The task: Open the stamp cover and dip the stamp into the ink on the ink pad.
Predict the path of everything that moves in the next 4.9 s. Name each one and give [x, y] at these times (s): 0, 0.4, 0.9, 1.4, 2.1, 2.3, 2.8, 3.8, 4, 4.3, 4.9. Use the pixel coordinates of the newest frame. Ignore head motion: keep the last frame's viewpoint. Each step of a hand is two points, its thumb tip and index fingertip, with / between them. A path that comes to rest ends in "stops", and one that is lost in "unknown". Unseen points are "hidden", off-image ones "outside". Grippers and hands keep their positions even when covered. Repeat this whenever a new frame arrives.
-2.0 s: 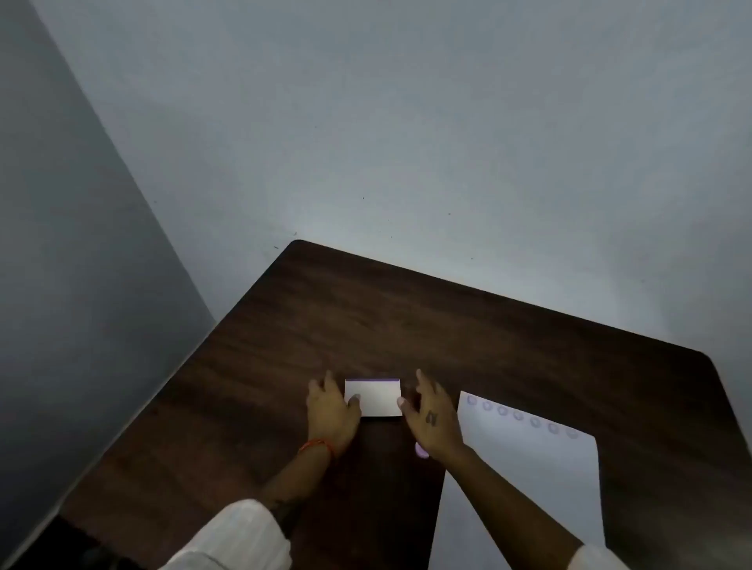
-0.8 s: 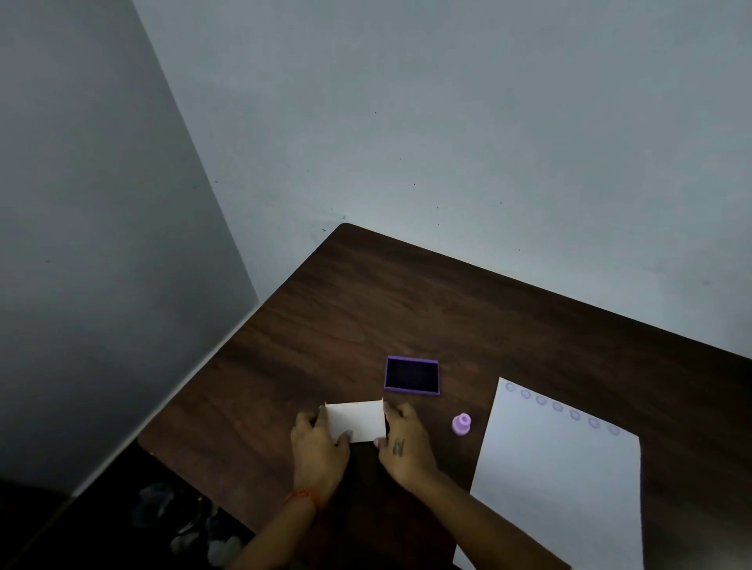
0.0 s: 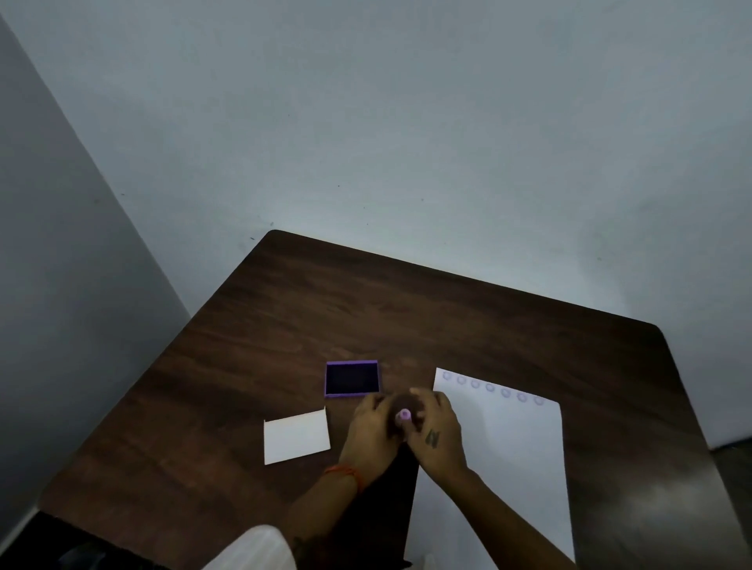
small purple stamp: [404, 416] [405, 413] [411, 410] [423, 393] [404, 376] [379, 372] [341, 371] [337, 371] [336, 370] [336, 371] [347, 376]
round purple stamp cap: hidden hidden [399, 413] [400, 422] [402, 431] stops
left hand: [406, 420]/[402, 393] [402, 419]/[401, 407] [409, 416]/[403, 406] [406, 426]/[406, 416] [336, 395]/[315, 354] [339, 396]/[314, 353] [340, 394]/[323, 354] stops
right hand: [397, 403]/[409, 390] [394, 410]/[395, 414] [404, 406]/[403, 404] [427, 400]/[421, 393] [408, 389]/[402, 379] [383, 387]/[378, 370] [341, 373]/[335, 370] [345, 377]/[335, 370] [344, 368]/[333, 361] [340, 375]/[332, 357] [349, 373]/[343, 366]

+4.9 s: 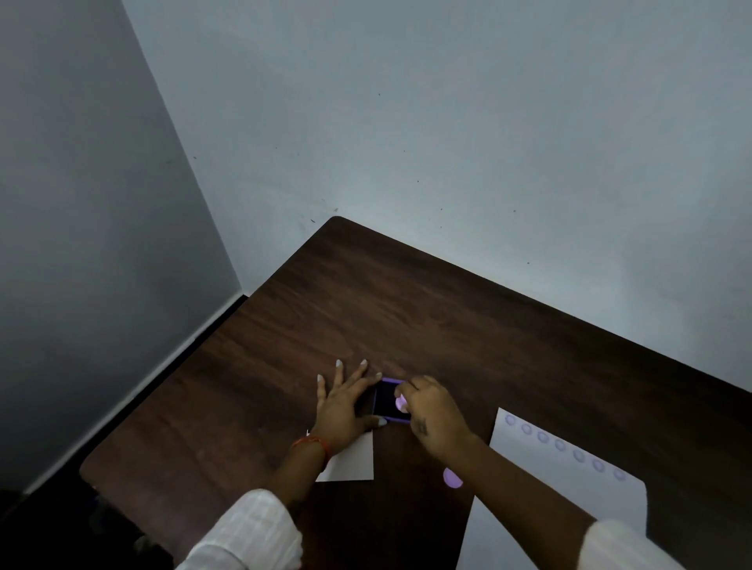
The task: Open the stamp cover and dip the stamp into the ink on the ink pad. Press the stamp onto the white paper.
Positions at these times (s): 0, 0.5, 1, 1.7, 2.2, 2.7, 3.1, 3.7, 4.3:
small purple stamp: [402, 403] [410, 399] [413, 406] [406, 398] [455, 420] [656, 511] [698, 522] [655, 488] [639, 486]
left hand: [383, 413]/[377, 366] [383, 415]/[379, 368] [383, 415]/[379, 368] [383, 415]/[379, 367] [383, 414]/[376, 364] [454, 427]/[450, 373] [618, 527]/[633, 472] [597, 534]/[624, 463] [597, 534]/[626, 464]
right hand: [402, 397]/[395, 386] [414, 394]/[407, 401] [413, 405]/[407, 404] [407, 399]/[402, 380] [446, 421]/[450, 409] [673, 536]/[635, 493] [695, 523]/[691, 514] [653, 481]/[646, 479] [639, 482]/[637, 483]

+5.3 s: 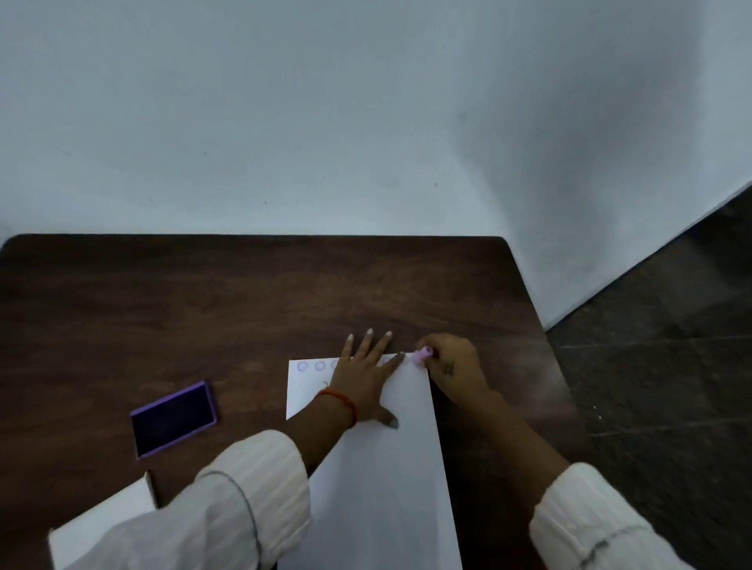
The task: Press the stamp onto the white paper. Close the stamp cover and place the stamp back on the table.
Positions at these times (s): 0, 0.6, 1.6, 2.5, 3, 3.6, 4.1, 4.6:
small purple stamp: [422, 354] [434, 434] [387, 462] [258, 486] [253, 486] [244, 481] [233, 482] [252, 430]
round purple stamp cap: hidden hidden [256, 465] [240, 489] [231, 495] [224, 490] [216, 491] [241, 438]
left hand: [397, 419]/[405, 345] [320, 447]/[304, 391] [266, 472]/[264, 444] [255, 495]/[244, 462] [243, 497]/[227, 461] [235, 493]/[231, 479] [225, 497]/[220, 477] [211, 482]/[201, 450]
right hand: [422, 353]/[417, 354] [436, 452]/[424, 426] [388, 467]/[380, 454] [245, 481]/[250, 468] [236, 483]/[245, 471] [235, 476]/[242, 452] [228, 472]/[237, 461] [241, 426]/[245, 428]

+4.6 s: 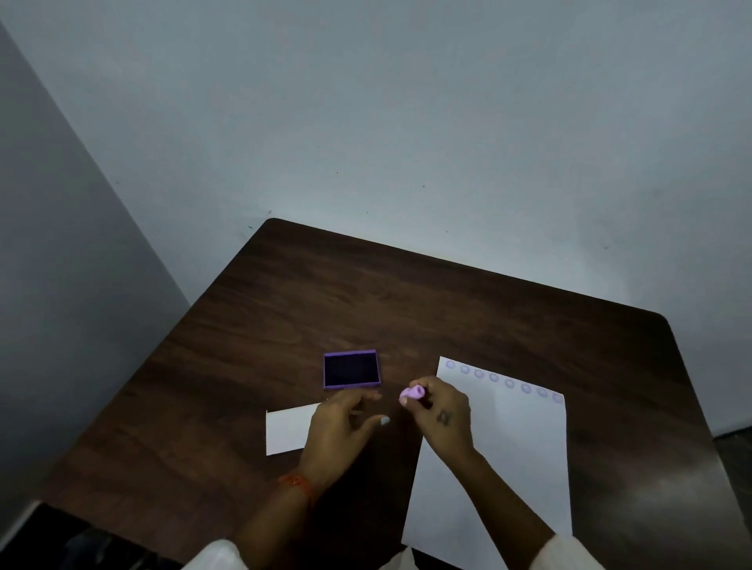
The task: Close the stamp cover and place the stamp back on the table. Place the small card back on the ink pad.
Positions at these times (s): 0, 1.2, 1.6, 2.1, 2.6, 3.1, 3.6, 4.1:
small white card: [293, 429] [300, 427] [329, 386] [353, 376] [353, 381] [352, 381] [351, 373] [350, 372]
small purple stamp: [415, 393] [399, 398] hidden hidden hidden hidden hidden hidden
left hand: [387, 415]/[382, 390] [293, 439]/[266, 423] [320, 399]/[294, 380] [342, 385]/[324, 367] [337, 387]/[323, 369] [327, 383]/[323, 373] [326, 373]/[318, 373] [330, 364]/[316, 371]
right hand: [407, 387]/[407, 391] [317, 439]/[326, 408] [348, 399]/[355, 377] [366, 377]/[383, 365] [367, 382]/[381, 370] [369, 381]/[381, 371] [369, 373]/[381, 365] [365, 370]/[381, 367]

